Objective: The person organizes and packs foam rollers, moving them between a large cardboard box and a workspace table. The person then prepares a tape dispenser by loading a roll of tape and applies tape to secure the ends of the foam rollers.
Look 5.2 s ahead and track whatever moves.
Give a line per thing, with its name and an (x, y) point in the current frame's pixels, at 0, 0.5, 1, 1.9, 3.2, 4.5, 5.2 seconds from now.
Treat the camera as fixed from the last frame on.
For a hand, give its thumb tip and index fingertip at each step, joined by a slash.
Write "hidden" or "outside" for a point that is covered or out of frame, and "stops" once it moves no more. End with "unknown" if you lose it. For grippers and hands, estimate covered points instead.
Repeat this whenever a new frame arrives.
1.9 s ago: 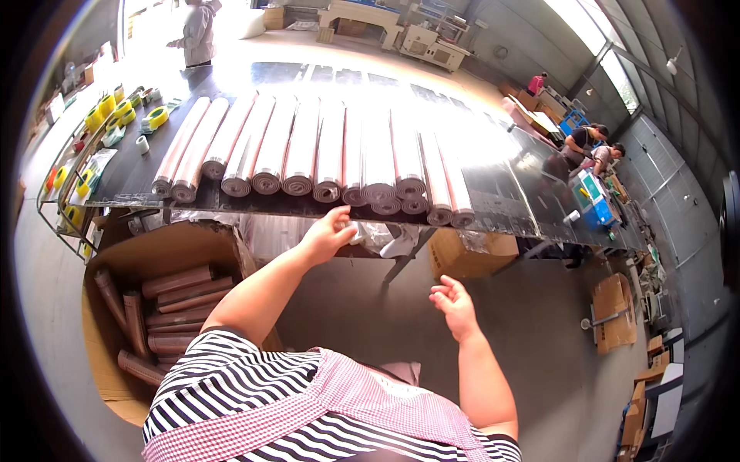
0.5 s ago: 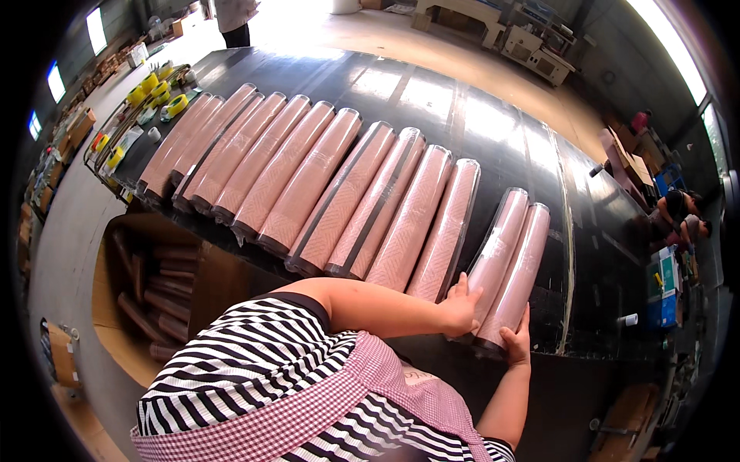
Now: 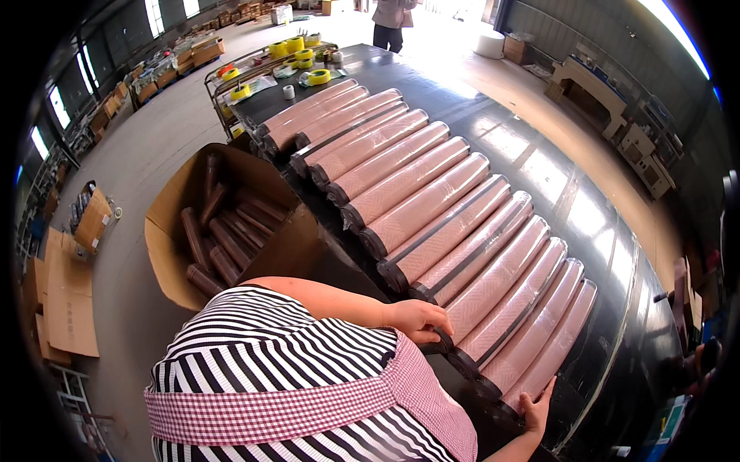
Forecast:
pink wrapped roll: (555, 346) (535, 317) hidden hidden hidden hidden hidden
pink wrapped roll: hidden (248, 230) (248, 230) (244, 231) (373, 194) hidden hidden
pink wrapped roll: hidden (262, 222) (262, 222) (267, 225) (399, 201) hidden hidden
left hand: (434, 341)/(448, 336) (333, 300)/(344, 290) (232, 278)/(235, 273) (271, 241)/(249, 249) (317, 250)/(370, 216) (367, 346)/(377, 335) (250, 262)/(251, 260)
right hand: (520, 397)/(554, 375) (453, 287)/(470, 265) (272, 226)/(275, 213) (294, 254)/(304, 234) (341, 311)/(389, 290) (444, 350)/(451, 310) (266, 231)/(270, 226)

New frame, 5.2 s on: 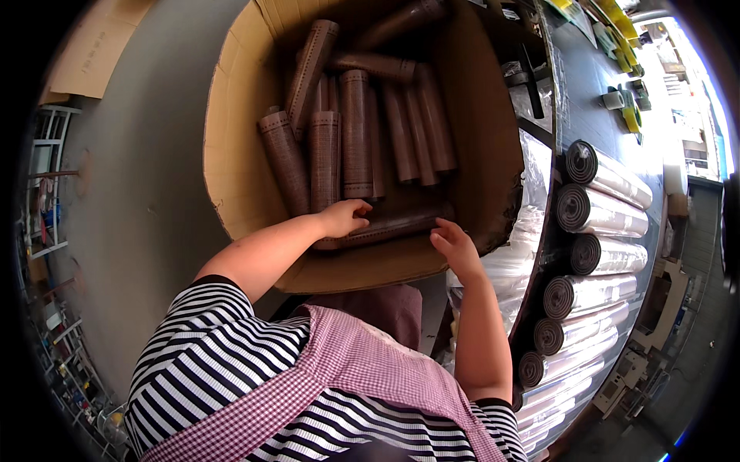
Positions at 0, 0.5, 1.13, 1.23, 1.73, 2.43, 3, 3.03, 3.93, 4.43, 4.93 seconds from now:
pink wrapped roll: (399, 133) (399, 133) (392, 141) (390, 154) (546, 188) (609, 373) hidden hidden hidden hidden hidden
pink wrapped roll: (435, 118) (435, 118) (421, 129) (421, 133) (574, 220) (588, 394) hidden hidden hidden hidden hidden
pink wrapped roll: (377, 144) (377, 144) (377, 144) (377, 144) (377, 144) (377, 144) (377, 144) (377, 144) (377, 144) (364, 135) (427, 122)
pink wrapped roll: (419, 136) (419, 136) (419, 136) (419, 136) (419, 136) (419, 136) (419, 136) (419, 136) (434, 131) (412, 128) (493, 143)
patterned mauve wrapped roll: (356, 133) (356, 133) (356, 133) (356, 133) (356, 133) (356, 133) (355, 134) (354, 135) (402, 154) (419, 144) (419, 144)
left hand: (367, 224)/(368, 210) (390, 195)/(385, 184) (401, 175)/(381, 167) (388, 187)/(378, 181) (446, 304)/(461, 217) (550, 370)/(565, 354) (356, 186)/(346, 174) (358, 181)/(344, 168) (403, 189)/(388, 170) (379, 173)/(352, 148) (376, 198)/(382, 149)
right hand: (432, 237)/(438, 220) (438, 170)/(463, 169) (420, 170)/(427, 162) (415, 171)/(421, 164) (482, 366)/(518, 304) (589, 422)/(605, 413) (418, 214)/(427, 202) (419, 209)/(429, 197) (446, 165)/(447, 164) (422, 156)/(414, 162) (460, 271)/(456, 221)

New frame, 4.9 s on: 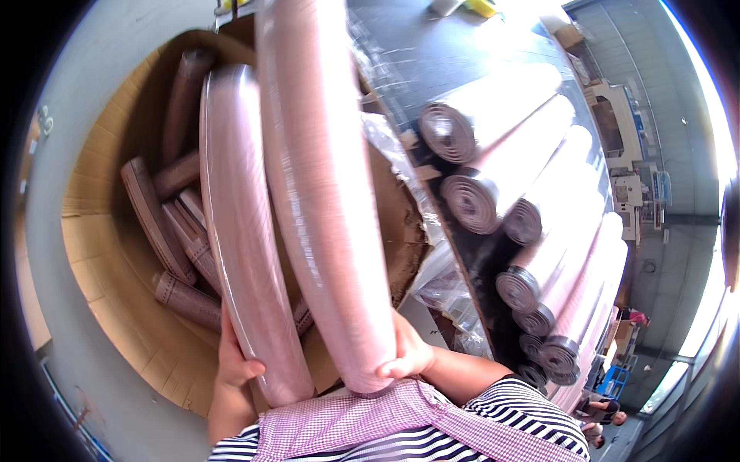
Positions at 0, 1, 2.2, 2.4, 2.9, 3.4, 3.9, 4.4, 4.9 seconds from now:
large cardboard box on wheeled cart: (220, 231) (220, 231) (220, 231) (220, 231) (220, 231) (220, 231) (220, 231) (220, 231) (214, 252)
pink wrapped roll: (175, 228) (175, 228) (206, 260) (210, 295) (159, 312) (638, 382) (613, 376) (599, 376) hidden
pink wrapped roll: (210, 235) (210, 235) (227, 240) (234, 266) (264, 272) (635, 389) (591, 373) (589, 361) (589, 361)
patterned mauve wrapped roll: (229, 282) (232, 280) (260, 220) stops
left hand: (264, 369)/(239, 287) (252, 277)/(224, 275) (242, 280)/(233, 281) (237, 321)/(250, 313) (235, 418)/(217, 349) outside/(571, 387) (567, 392)/(585, 365) (372, 396)/(357, 371) (292, 389)/(292, 383)
right hand: (384, 376)/(355, 299) (296, 312)/(286, 286) (257, 273)/(269, 256) (265, 298)/(277, 289) (355, 428)/(337, 338) (577, 447)/(576, 401) (563, 401)/(579, 386) (581, 421)/(594, 401) (408, 277)/(432, 250)

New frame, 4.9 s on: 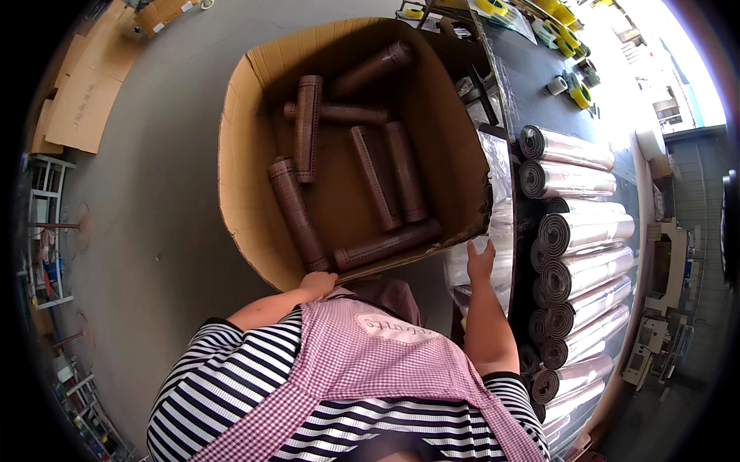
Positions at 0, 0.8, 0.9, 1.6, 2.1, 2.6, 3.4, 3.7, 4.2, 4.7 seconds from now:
large cardboard box on wheeled cart: (353, 156) (318, 178) (303, 183) (206, 183) (172, 179) (158, 163) (134, 106) stops
left hand: (331, 285)/(332, 284) (260, 310)/(261, 303) (244, 312)/(245, 303) (308, 191)/(290, 183) (229, 206)/(221, 211) (178, 192)/(172, 195) (272, 87)/(272, 87) (398, 4)/(404, 1) (482, 20)/(492, 17) (481, 16)/(492, 16)
right hand: (466, 245)/(488, 238) (451, 159)/(472, 149) (441, 165)/(459, 152) (380, 237)/(389, 207) (406, 206)/(410, 193) (386, 157)/(389, 143) (446, 71)/(455, 69) (516, 40)/(519, 40) (500, 37)/(508, 34) (502, 34)/(507, 30)

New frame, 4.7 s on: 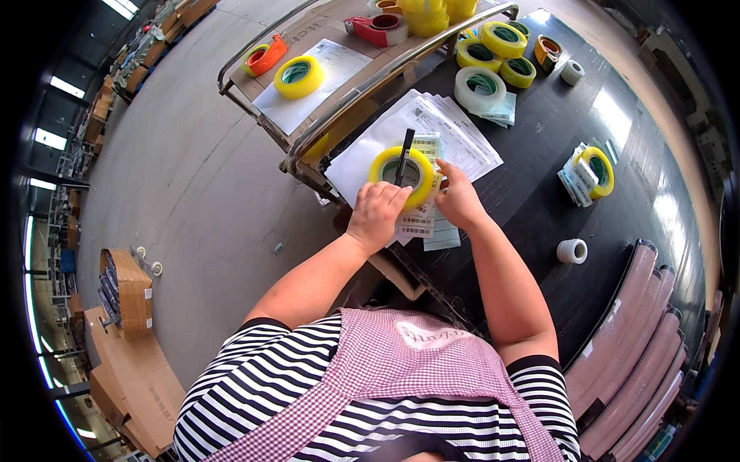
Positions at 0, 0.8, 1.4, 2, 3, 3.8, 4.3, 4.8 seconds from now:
barcode label sheet: (423, 191) (488, 351) hidden hidden hidden hidden hidden hidden
yellow tape roll with marker: (401, 177) (415, 196) (415, 196) hidden hidden hidden hidden hidden
left hand: (397, 207)/(409, 189) (492, 411)/(504, 418) outside outside (590, 441)/(590, 437) (584, 438)/(586, 429) (594, 439)/(598, 432) (592, 440)/(598, 433)
right hand: (443, 192)/(439, 162) (461, 427)/(473, 418) outside outside outside outside outside outside

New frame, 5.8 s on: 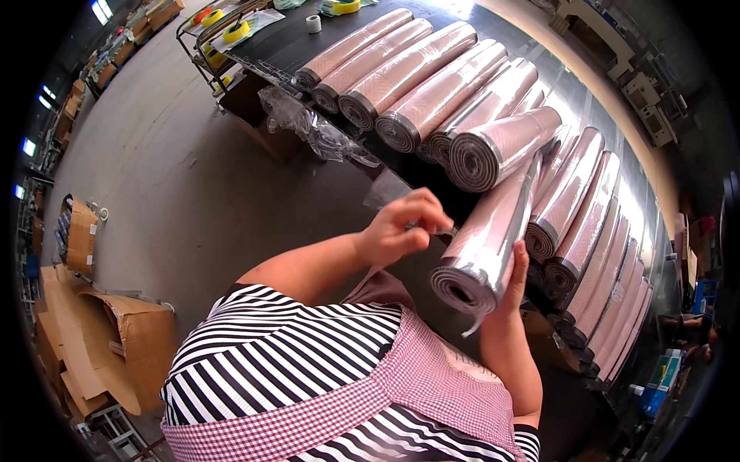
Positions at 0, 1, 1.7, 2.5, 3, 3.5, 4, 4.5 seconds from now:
pink wrapped roll: (495, 231) (608, 262) (606, 263) hidden hidden hidden hidden hidden
left hand: (433, 254)/(453, 224) (457, 258)/(474, 227) (441, 310)/(454, 295) (545, 441)/(549, 440) (589, 442)/(592, 443) (612, 418)/(620, 412) stops
right hand: (523, 245)/(485, 228) (591, 287)/(608, 279) (540, 362)/(545, 358) outside outside (613, 444)/(614, 443) (634, 430)/(636, 429) (631, 433)/(631, 430)

